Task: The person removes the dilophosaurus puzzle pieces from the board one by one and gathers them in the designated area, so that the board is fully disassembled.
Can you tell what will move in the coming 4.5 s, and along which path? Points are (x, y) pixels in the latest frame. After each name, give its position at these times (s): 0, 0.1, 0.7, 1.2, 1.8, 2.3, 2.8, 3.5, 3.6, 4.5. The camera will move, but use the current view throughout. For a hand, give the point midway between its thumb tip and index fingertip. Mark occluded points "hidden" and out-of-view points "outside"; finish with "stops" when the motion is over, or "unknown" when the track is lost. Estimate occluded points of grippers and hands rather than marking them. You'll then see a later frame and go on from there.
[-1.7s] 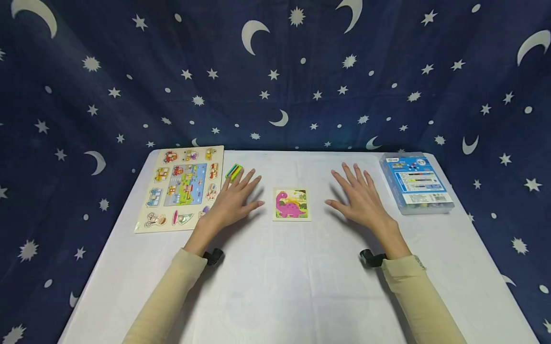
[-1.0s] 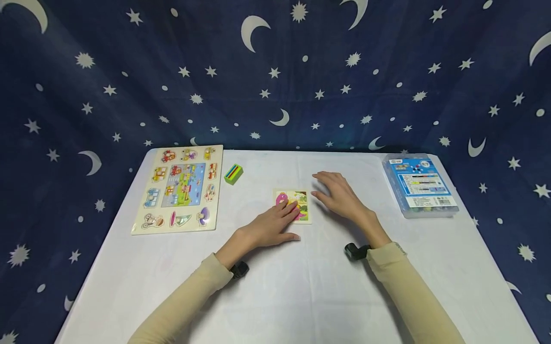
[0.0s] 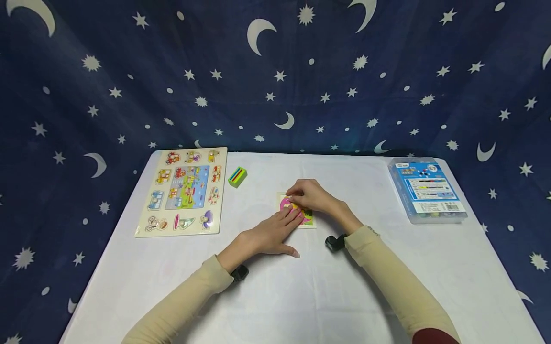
pink dinosaur head puzzle piece: (286, 202) (285, 201) (286, 202) (286, 202) (303, 194) (324, 194) (328, 195) hidden hidden hidden
right hand: (290, 198) (289, 198) (291, 196) (291, 195) (307, 188) (327, 188) (332, 190) (316, 191) (312, 192) (300, 197)

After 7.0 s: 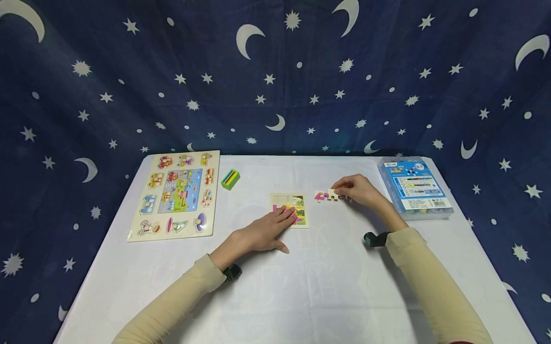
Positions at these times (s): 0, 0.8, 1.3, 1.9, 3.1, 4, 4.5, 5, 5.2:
green foliage corner puzzle piece: (299, 200) (299, 200) (299, 200) (299, 199) (303, 198) (337, 193) (349, 194) stops
right hand: (337, 191) (328, 192) (307, 196) (303, 198) (306, 193) (342, 188) (354, 189) stops

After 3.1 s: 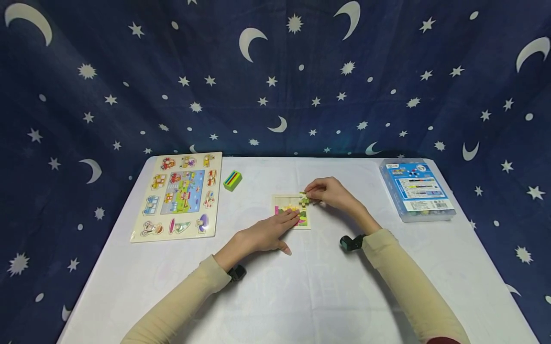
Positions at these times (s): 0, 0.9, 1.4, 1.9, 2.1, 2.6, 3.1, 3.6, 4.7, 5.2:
green foliage corner puzzle piece: (305, 199) (339, 195) (351, 196) stops
right hand: (308, 195) (344, 189) (356, 190) (354, 190) (352, 190) (328, 194) (303, 198) (285, 205) (280, 208) (285, 204)

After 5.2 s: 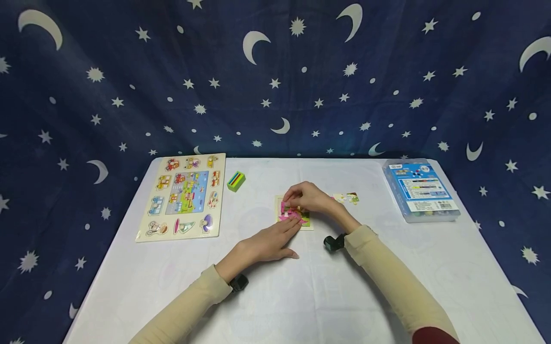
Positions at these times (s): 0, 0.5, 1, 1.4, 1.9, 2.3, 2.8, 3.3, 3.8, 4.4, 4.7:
pink dinosaur neck puzzle piece: (285, 207) (304, 203) (322, 206) (326, 209) stops
pink and yellow dinosaur back puzzle piece: (294, 213) (294, 213) (294, 213) (294, 213) (294, 213) (294, 213) (294, 213) (293, 213) (293, 213) (300, 209) (314, 210)
right hand: (288, 204) (305, 198) (325, 202) (328, 205) (328, 204) (321, 202) (302, 205) (295, 207) (295, 206) (303, 203) (316, 202)

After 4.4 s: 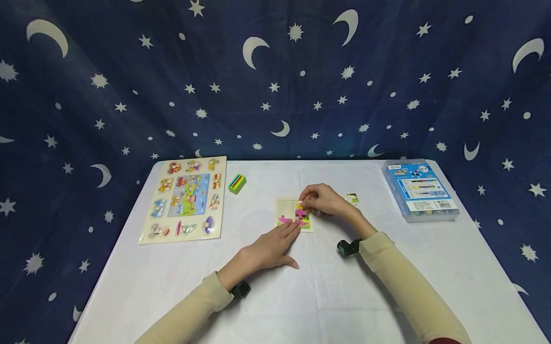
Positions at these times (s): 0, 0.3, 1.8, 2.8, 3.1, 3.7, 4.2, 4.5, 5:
pink and yellow dinosaur back puzzle piece: (300, 210) (314, 211) (342, 210) hidden hidden hidden hidden (343, 212) (343, 212)
yellow and green bush puzzle piece: (306, 218) (306, 218) (306, 218) (306, 218) (304, 215) (304, 215) (319, 209) (333, 207) (356, 208)
right hand: (303, 204) (316, 203) (345, 204) (314, 210) (309, 212) (310, 212) (324, 206) (339, 204) (359, 203)

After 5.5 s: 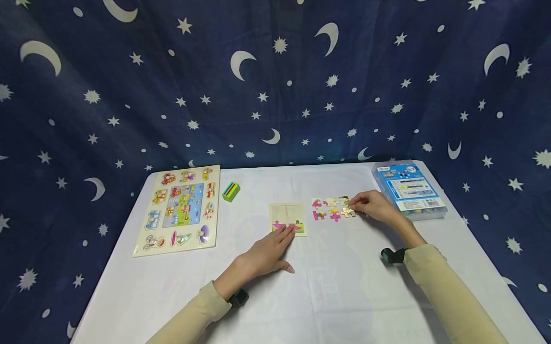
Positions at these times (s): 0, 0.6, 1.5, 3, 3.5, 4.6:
pink tail and grass puzzle piece: (300, 229) (300, 229) (300, 229) (302, 226) (322, 225) (354, 226)
right hand: (353, 207) (351, 208) (309, 216) (304, 220) (325, 219) (357, 218)

